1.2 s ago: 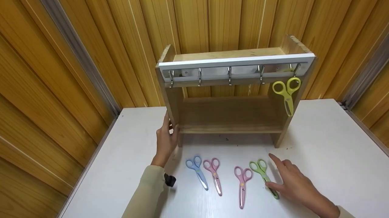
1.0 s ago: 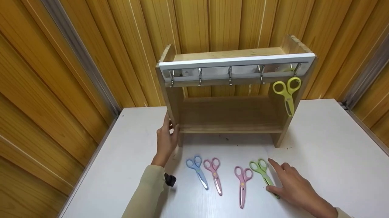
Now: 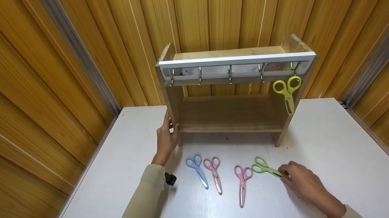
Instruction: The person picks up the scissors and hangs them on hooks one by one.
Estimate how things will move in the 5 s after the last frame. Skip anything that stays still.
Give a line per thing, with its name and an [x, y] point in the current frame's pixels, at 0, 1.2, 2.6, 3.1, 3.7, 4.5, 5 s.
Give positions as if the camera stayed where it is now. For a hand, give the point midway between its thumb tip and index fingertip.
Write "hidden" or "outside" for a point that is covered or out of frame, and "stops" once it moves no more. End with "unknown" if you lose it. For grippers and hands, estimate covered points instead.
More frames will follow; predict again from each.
green scissors: [269, 170] [271, 170] [272, 132] [269, 116] [261, 99] [256, 96] [257, 96]
right hand: [284, 180] [286, 180] [288, 142] [280, 126] [267, 112] [260, 108] [260, 108]

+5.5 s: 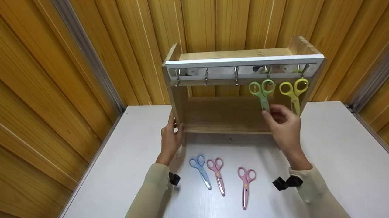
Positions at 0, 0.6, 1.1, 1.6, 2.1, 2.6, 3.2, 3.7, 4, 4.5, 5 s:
pink scissors: [246, 185] [246, 185] [246, 185] [246, 185] [246, 185] [246, 185] [246, 186] [253, 184] [256, 179] [261, 175] [261, 175]
right hand: [267, 112] [268, 113] [268, 113] [268, 123] [258, 149] [249, 172] [245, 185] [254, 182] [264, 181] [271, 183] [270, 182]

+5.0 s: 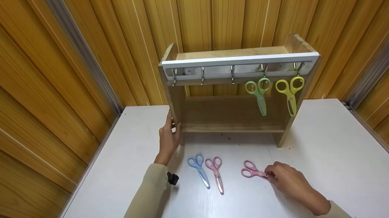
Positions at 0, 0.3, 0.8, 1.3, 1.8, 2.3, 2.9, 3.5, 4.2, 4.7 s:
pink scissors: [260, 173] [260, 172] [261, 173] [261, 170] [254, 156] [242, 136] [232, 114] [229, 99] stops
right hand: [269, 180] [270, 178] [271, 179] [271, 176] [265, 160] [253, 142] [239, 122] [233, 110] [232, 110] [233, 113]

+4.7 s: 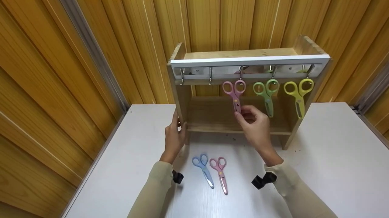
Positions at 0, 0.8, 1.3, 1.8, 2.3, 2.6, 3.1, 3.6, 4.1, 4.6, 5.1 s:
right hand: [240, 114] [240, 115] [240, 116] [240, 115] [241, 115] [240, 119] [237, 134] [225, 157] [220, 170] [222, 174] [234, 177]

